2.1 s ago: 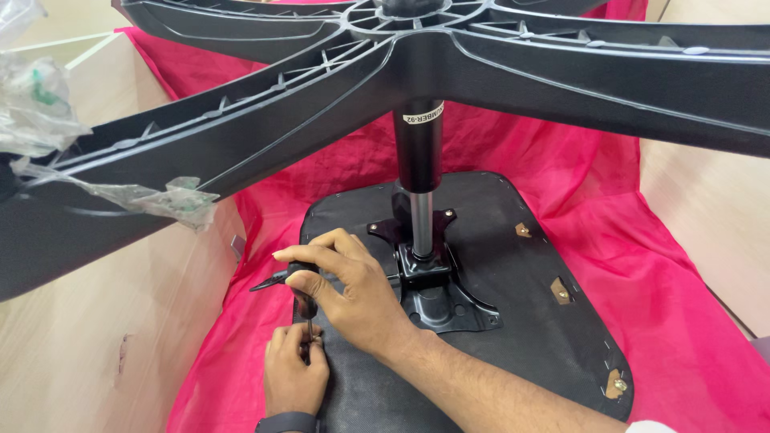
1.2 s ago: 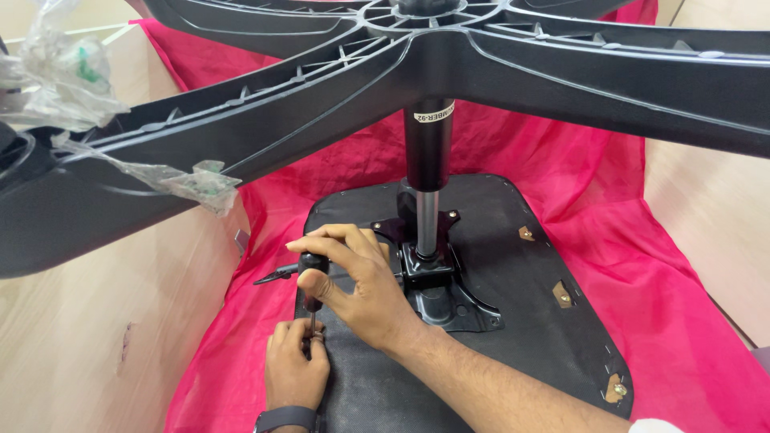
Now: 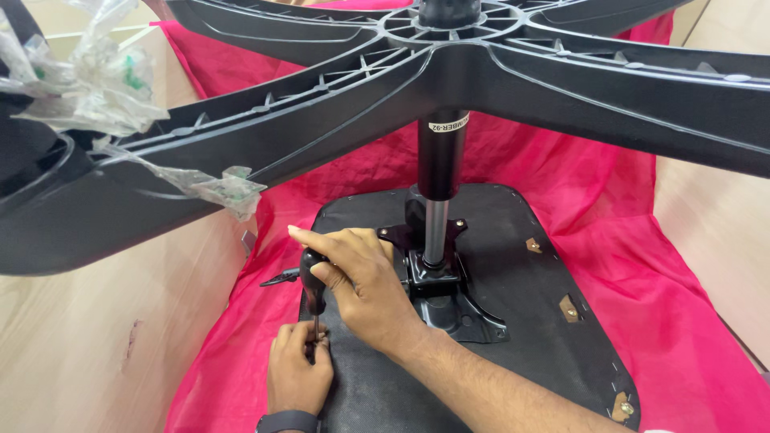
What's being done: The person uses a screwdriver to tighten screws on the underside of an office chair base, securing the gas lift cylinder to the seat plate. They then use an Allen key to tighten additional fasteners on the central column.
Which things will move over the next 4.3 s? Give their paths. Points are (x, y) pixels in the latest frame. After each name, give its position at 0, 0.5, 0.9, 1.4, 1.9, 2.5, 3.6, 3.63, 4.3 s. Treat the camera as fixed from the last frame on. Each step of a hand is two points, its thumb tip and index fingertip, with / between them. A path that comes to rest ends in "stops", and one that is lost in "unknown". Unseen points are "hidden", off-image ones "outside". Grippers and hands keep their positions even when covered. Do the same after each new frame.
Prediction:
right hand: (311, 267)/(294, 235) (307, 268)/(293, 232) (298, 271)/(287, 247) (310, 267)/(296, 234) (315, 264)/(301, 223) (295, 276)/(289, 243) (299, 280)/(299, 253) (300, 279)/(298, 255) (318, 261)/(306, 238)

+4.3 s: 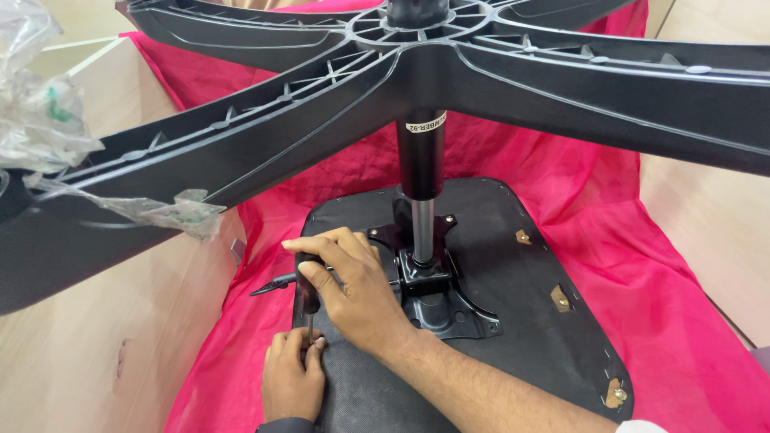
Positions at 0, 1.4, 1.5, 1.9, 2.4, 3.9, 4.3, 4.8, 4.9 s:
right hand: (304, 268)/(292, 246) (291, 288)/(284, 253) (293, 279)/(289, 251) (304, 286)/(305, 242) (298, 285)/(297, 247) (284, 286)/(281, 256) (298, 271)/(287, 245) (295, 272)/(283, 252) (283, 284)/(279, 254)

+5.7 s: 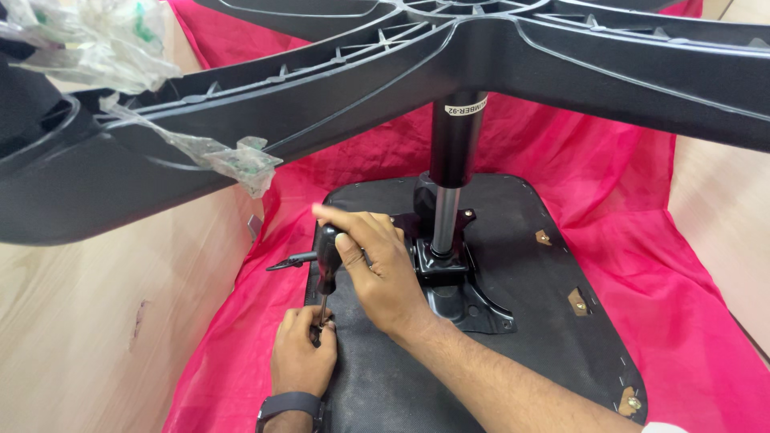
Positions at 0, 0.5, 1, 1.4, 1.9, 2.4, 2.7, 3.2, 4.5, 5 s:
right hand: (335, 237)/(316, 211) (331, 239)/(314, 217) (332, 237)/(310, 220) (331, 240)/(319, 206) (326, 238)/(325, 194) (329, 240)/(325, 195) (320, 246)/(308, 223) (323, 250)/(311, 222) (332, 240)/(317, 207) (334, 240)/(317, 209)

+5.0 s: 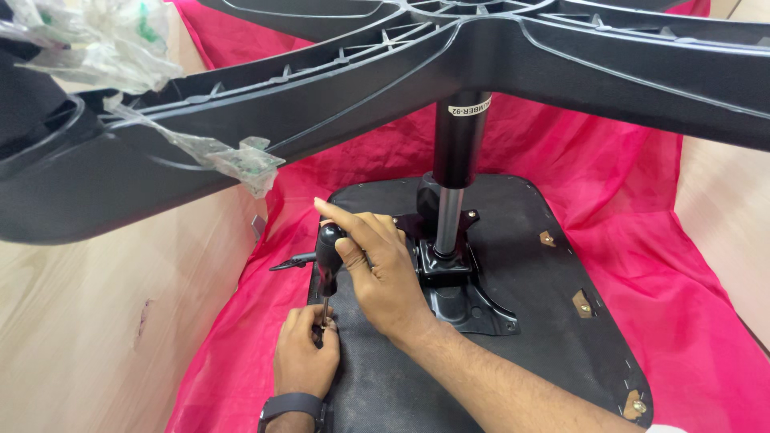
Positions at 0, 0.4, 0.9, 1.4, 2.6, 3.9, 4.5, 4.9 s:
right hand: (337, 240)/(320, 209) (324, 250)/(320, 223) (326, 250)/(317, 222) (320, 252)/(318, 223) (322, 255)/(314, 218) (343, 237)/(328, 219) (320, 255)/(322, 224) (333, 239)/(320, 222)

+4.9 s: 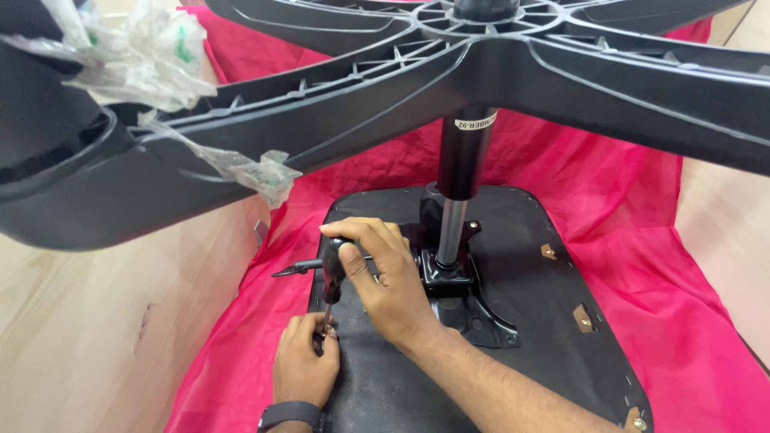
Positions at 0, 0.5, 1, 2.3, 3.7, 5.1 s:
black-handled screwdriver: (332, 287) (335, 287) (333, 288) (392, 289) (515, 345) (512, 343)
left hand: (332, 333)/(327, 322) (331, 334)/(325, 323) (330, 333)/(325, 323) (333, 332)/(327, 323) (328, 332)/(324, 315) (327, 328)/(317, 305)
right hand: (338, 248)/(324, 230) (343, 245)/(327, 231) (335, 252)/(326, 230) (429, 235)/(430, 229) (518, 270)/(510, 276) (501, 276)/(509, 269)

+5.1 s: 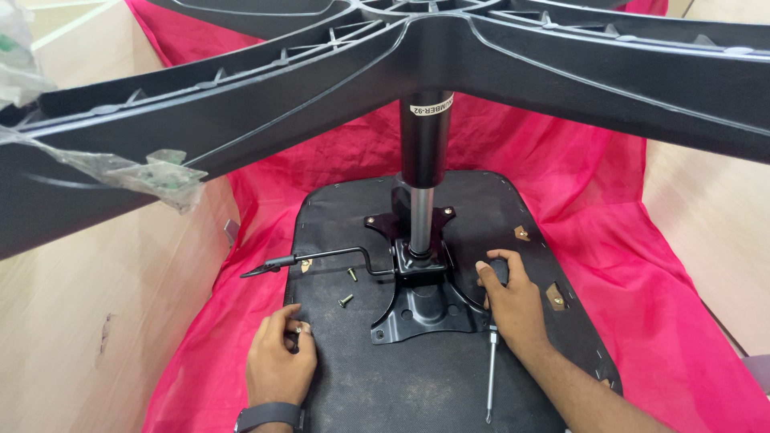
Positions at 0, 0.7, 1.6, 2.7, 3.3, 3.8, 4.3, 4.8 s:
left hand: (307, 330)/(296, 307) (321, 327)/(296, 333) (315, 323)/(289, 322) (313, 321)/(287, 343) (303, 327)/(300, 317) (307, 325)/(297, 326) (317, 309)/(298, 323) (304, 322)/(285, 313)

